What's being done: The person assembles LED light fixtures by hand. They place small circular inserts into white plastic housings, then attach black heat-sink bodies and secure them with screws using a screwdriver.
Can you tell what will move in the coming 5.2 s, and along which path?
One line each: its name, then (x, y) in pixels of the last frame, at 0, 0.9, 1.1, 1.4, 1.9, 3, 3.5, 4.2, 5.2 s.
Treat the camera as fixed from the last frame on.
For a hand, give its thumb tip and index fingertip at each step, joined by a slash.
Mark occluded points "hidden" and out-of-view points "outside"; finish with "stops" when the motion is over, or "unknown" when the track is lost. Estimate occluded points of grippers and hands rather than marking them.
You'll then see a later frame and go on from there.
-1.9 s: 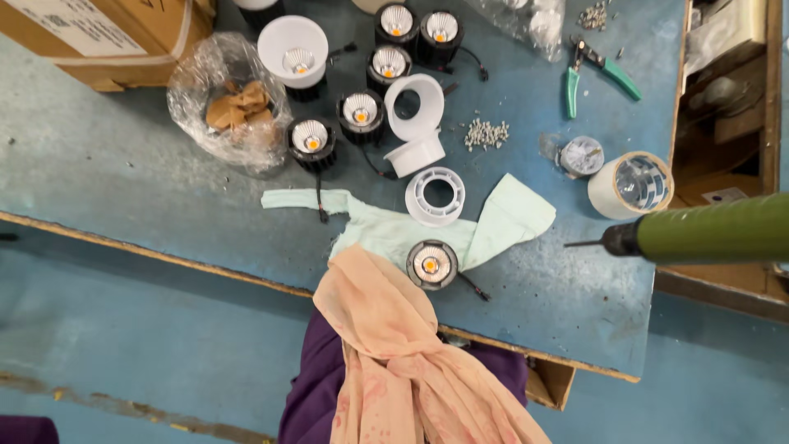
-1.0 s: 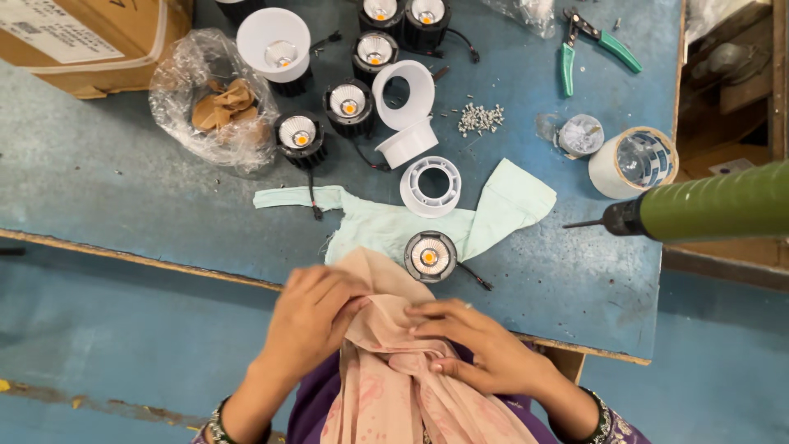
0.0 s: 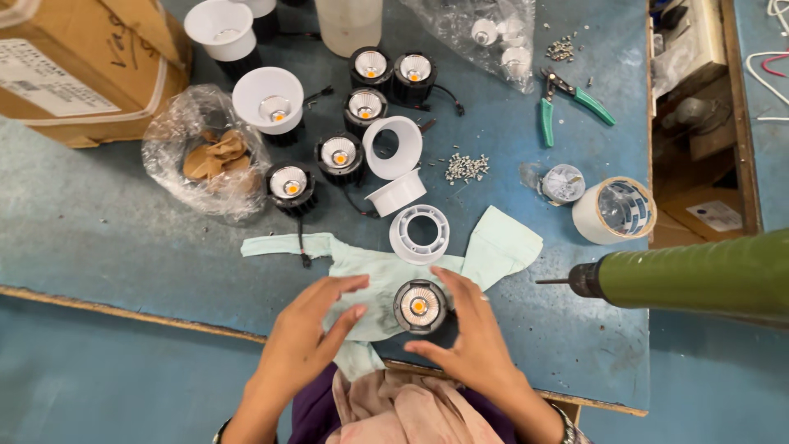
black LED heat-sink body: (420, 306) (496, 296) (503, 309) (521, 311) (516, 322) stops
white plastic housing: (419, 233) (427, 289) (427, 288) (424, 285) (417, 304) stops
white plastic housing: (396, 194) (396, 194) (396, 194) (396, 194) (434, 177) (426, 247) stops
white plastic housing: (392, 147) (392, 147) (392, 147) (392, 147) (392, 147) (423, 161) (343, 235) (352, 228) (352, 228)
left hand: (367, 311)/(367, 277) (426, 320)/(426, 254) (427, 320)/(426, 254) (404, 298)/(397, 230) (418, 177)/(417, 168) (418, 156)/(412, 139) (331, 265)/(338, 261) (181, 158)/(182, 145) (198, 185)/(207, 189)
right hand: (412, 347)/(441, 273) (473, 320)/(502, 268) (481, 329)/(509, 279) (494, 328)/(531, 281) (527, 329)/(581, 296) (539, 338)/(575, 310) (534, 335)/(569, 305) (537, 321)/(551, 305) (553, 337)/(559, 320)

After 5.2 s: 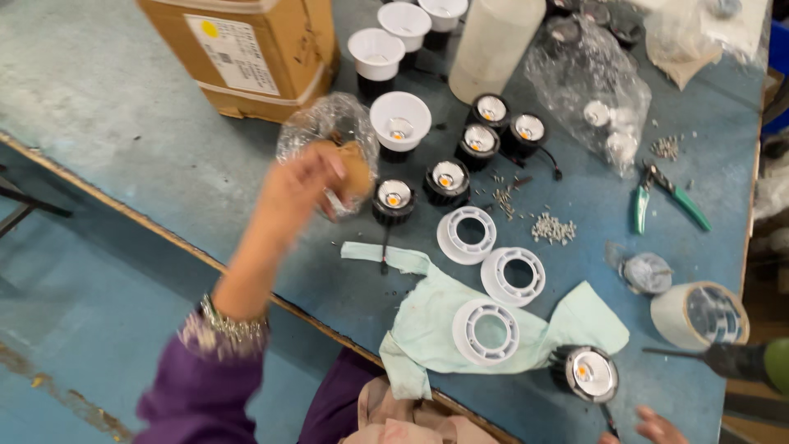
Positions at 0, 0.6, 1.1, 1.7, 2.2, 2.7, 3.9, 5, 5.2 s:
round paper-backed lens insert: (349, 173) (495, 367) (508, 370) (502, 369) (496, 371) (487, 371) (481, 374) (477, 384) (494, 391)
left hand: (341, 168)/(346, 174) (489, 381)/(499, 365) (490, 390)/(498, 358) (485, 377)/(490, 360) (482, 376)/(480, 363) (472, 374)/(472, 360) (462, 383)/(460, 366) (449, 379)/(443, 365) (430, 366)/(427, 353)
right hand: (598, 404)/(607, 390) (506, 386)/(496, 338) (514, 395)/(512, 341) (497, 394)/(509, 352) (491, 392)/(504, 356) (483, 390)/(494, 356) (479, 396)/(492, 358) (482, 406)/(486, 361) (505, 410)/(500, 362)

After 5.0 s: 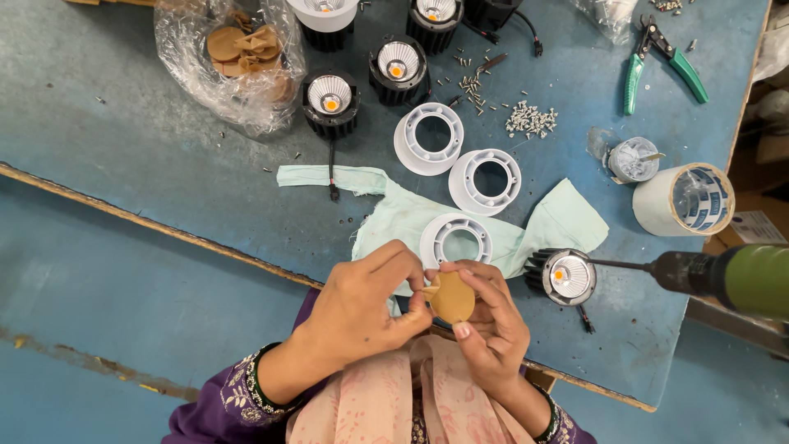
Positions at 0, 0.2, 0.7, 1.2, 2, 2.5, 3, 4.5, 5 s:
round paper-backed lens insert: (452, 297) (471, 300) (468, 286) (443, 293) (437, 299) (440, 300) (435, 299) (445, 292) (445, 287)
round brown backing paper: hidden hidden hidden hidden hidden (440, 302) (430, 295) (437, 272) (437, 264)
left hand: (419, 297)/(410, 285) (397, 287)/(391, 275) (398, 293)/(403, 284) (432, 305)/(437, 294) (426, 313)/(427, 307) (426, 315)/(419, 309) (425, 312)/(421, 295) (411, 269)/(414, 277) (407, 262)/(411, 272)
right hand: (459, 317)/(462, 270) (484, 317)/(477, 269) (488, 305)/(481, 269) (444, 316)/(448, 286) (442, 326)/(440, 285) (446, 316)/(447, 272) (440, 325)/(464, 267) (476, 321)/(473, 266) (492, 306)/(474, 255)

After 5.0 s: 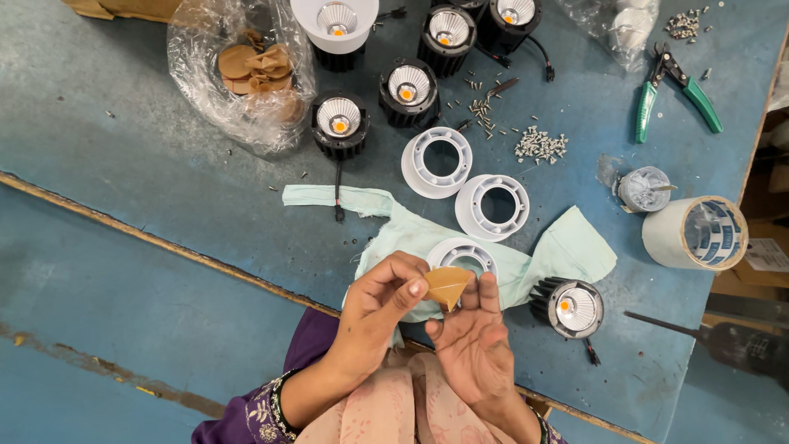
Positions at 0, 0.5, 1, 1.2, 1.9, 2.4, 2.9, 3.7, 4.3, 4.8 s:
white plastic housing: (462, 264) (462, 264) (462, 264) (462, 264) (472, 277) (474, 278) (468, 272) stops
round paper-backed lens insert: (454, 308) (459, 300) (457, 298) (454, 297) (479, 279) (480, 279) (474, 273) stops
round brown backing paper: (448, 286) (438, 287) (436, 286) (431, 284) (366, 248) (368, 250) (352, 233) hidden hidden hidden
left hand: (417, 283)/(421, 292) (412, 285)/(417, 289) (407, 280)/(411, 286) (400, 278)/(402, 281) (345, 250)/(348, 252) (347, 251)/(350, 254) (320, 231)/(326, 230) (257, 1)/outside (235, 35)/(228, 16) (297, 118)/(295, 111)
right hand: (502, 331)/(484, 276) (492, 328)/(482, 270) (494, 336)/(483, 285) (494, 340)/(485, 288) (471, 307)/(482, 259) (470, 308)/(483, 261) (499, 295)/(508, 271) (482, 311)/(487, 296) (484, 313)/(487, 304) (478, 314)/(476, 306)

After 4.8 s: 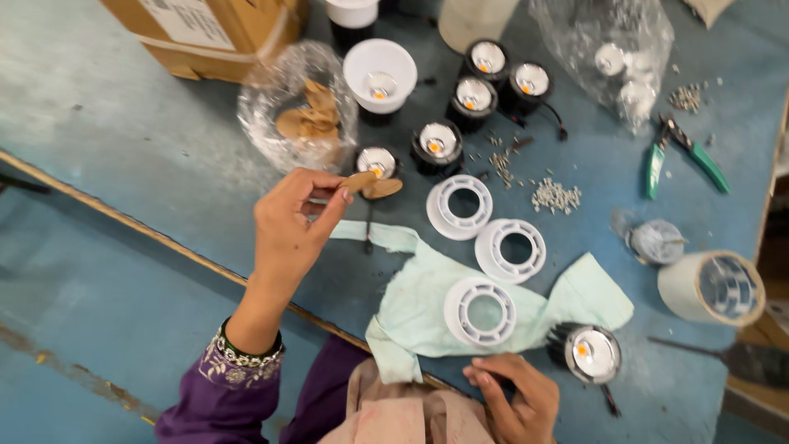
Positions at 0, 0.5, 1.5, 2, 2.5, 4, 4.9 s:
round paper-backed lens insert: (357, 183) (429, 310) (431, 349) (415, 384) (414, 364) (395, 370) (426, 373)
bunch of brown backing papers: (382, 189) (400, 248) (434, 365) (441, 388) (439, 394) (552, 366) (459, 385)
left hand: (339, 182)/(337, 176) (413, 309)/(413, 305) (415, 355)/(416, 346) (418, 412)/(424, 356) (417, 388)/(436, 353) (380, 361)/(419, 341) (426, 411)/(429, 355)
right hand: (483, 370)/(482, 360) (480, 356)/(500, 313) (446, 388)/(450, 376) (461, 397)/(454, 389) (460, 414)/(452, 401) (574, 371)/(573, 356) (440, 371)/(445, 358)

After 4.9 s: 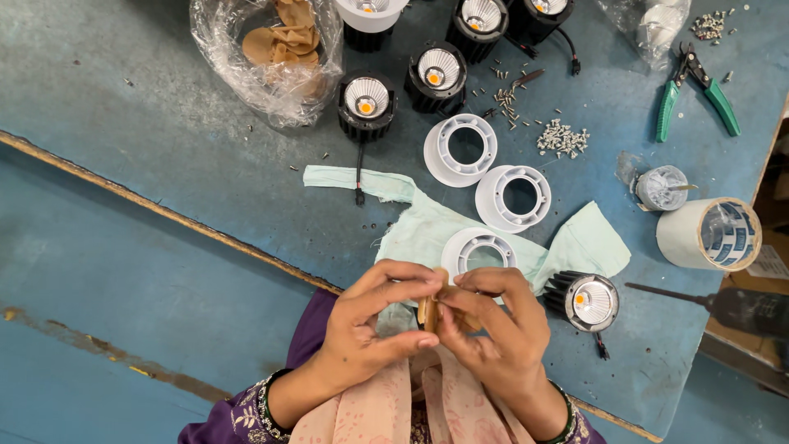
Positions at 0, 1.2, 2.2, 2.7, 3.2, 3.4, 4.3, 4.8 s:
round paper-backed lens insert: (429, 306) (424, 326) (415, 317) (424, 302) (424, 308) (423, 307) (407, 282) (398, 271)
bunch of brown backing papers: (464, 317) (471, 318) (474, 288) (444, 269) (442, 276) (441, 275) (433, 301) (433, 307)
left hand: (429, 343)/(432, 288) (403, 323)/(431, 289) (406, 339)/(424, 280) (417, 330)/(429, 275) (422, 336)/(428, 283) (423, 333)/(424, 282) (408, 303)/(404, 256) (388, 281)/(406, 253)
right hand: (442, 303)/(450, 290) (459, 313)/(463, 308) (484, 294)/(491, 286) (447, 299)/(453, 285) (439, 307)/(445, 293) (437, 311)/(445, 300) (438, 321)/(444, 316) (445, 319)/(454, 318)

